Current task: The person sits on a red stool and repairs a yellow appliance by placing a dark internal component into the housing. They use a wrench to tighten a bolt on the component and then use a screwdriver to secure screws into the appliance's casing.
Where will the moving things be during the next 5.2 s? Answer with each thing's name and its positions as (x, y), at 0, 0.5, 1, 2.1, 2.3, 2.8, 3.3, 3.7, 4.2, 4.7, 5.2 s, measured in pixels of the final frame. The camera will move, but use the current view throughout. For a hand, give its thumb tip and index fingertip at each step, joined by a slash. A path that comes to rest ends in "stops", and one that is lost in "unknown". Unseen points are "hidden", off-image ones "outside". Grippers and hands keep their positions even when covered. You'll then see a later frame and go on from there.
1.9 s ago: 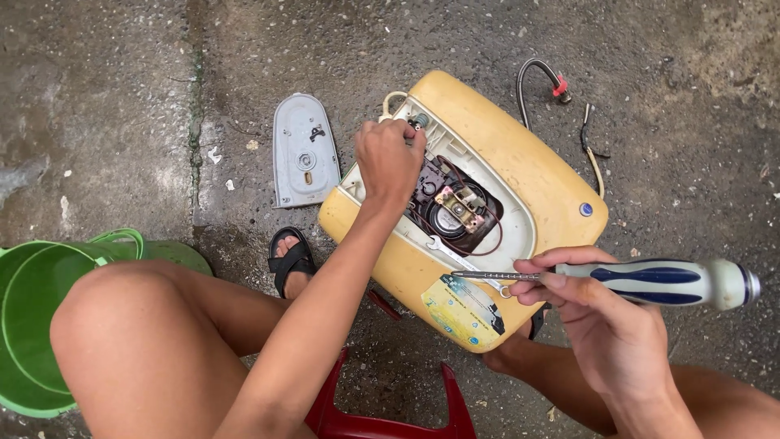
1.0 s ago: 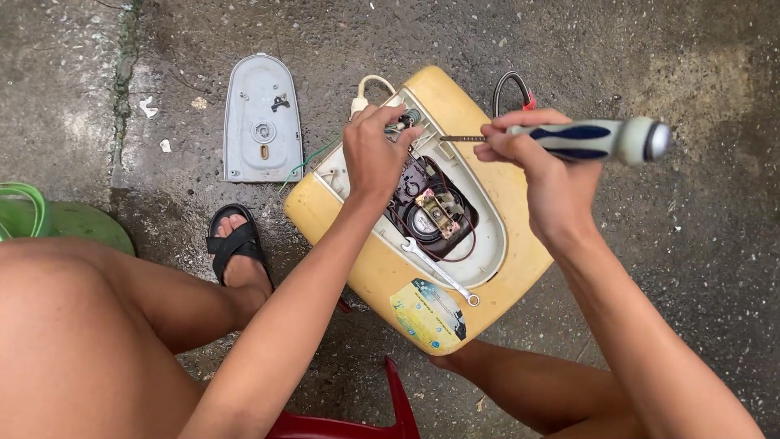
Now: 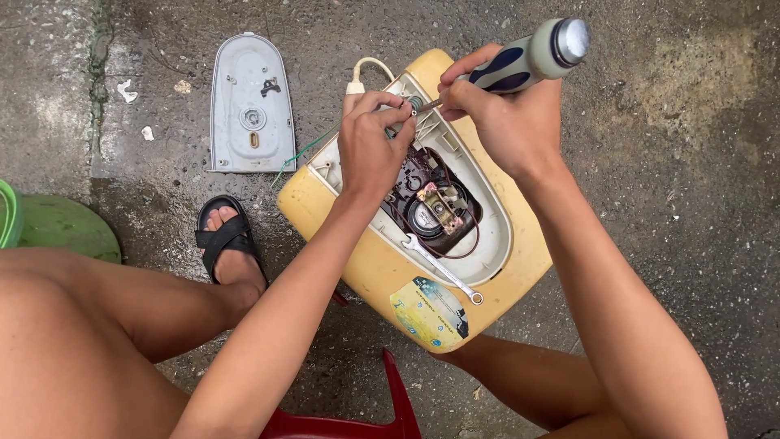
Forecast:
screwdriver with gray and navy handle: (497, 73) (504, 76) (499, 82) (447, 63) (467, 61) (494, 83) (468, 86) (438, 92) hidden hidden hidden
left hand: (414, 118)/(413, 111) (414, 120)/(407, 110) (413, 119)/(405, 109) (413, 122)/(404, 112) (412, 124)/(406, 110) (412, 128)/(407, 113) (411, 123)/(409, 116) (413, 117)/(407, 118) (402, 116)/(397, 115) (394, 118)/(393, 119) (404, 119)/(405, 107)
right hand: (453, 90)/(448, 83) (457, 94)/(452, 86) (451, 91)/(446, 86) (403, 83)/(444, 92) (405, 75)/(467, 74) (457, 52)/(474, 40) (429, 54)/(480, 47) (433, 80)/(468, 41) (384, 97)/(429, 54) (317, 68)/(415, 75) (362, 63)/outside

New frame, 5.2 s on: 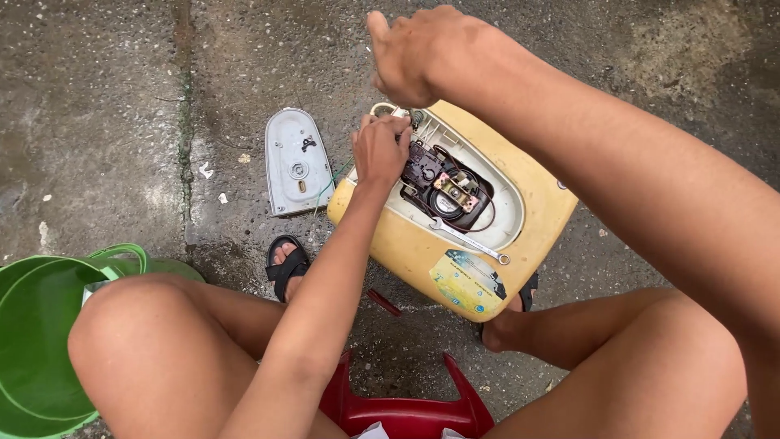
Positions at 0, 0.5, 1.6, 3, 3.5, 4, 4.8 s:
left hand: (410, 129)/(409, 121) (409, 133)/(408, 123) (411, 132)/(410, 123) (414, 130)/(410, 127) (426, 135)/(412, 125) (429, 140)/(412, 128) (432, 140)/(410, 123)
right hand: (365, 83)/(384, 33) (386, 79)/(387, 13) (384, 56)/(433, 33) (421, 57)/(428, 46) (413, 86)/(441, 63) unknown

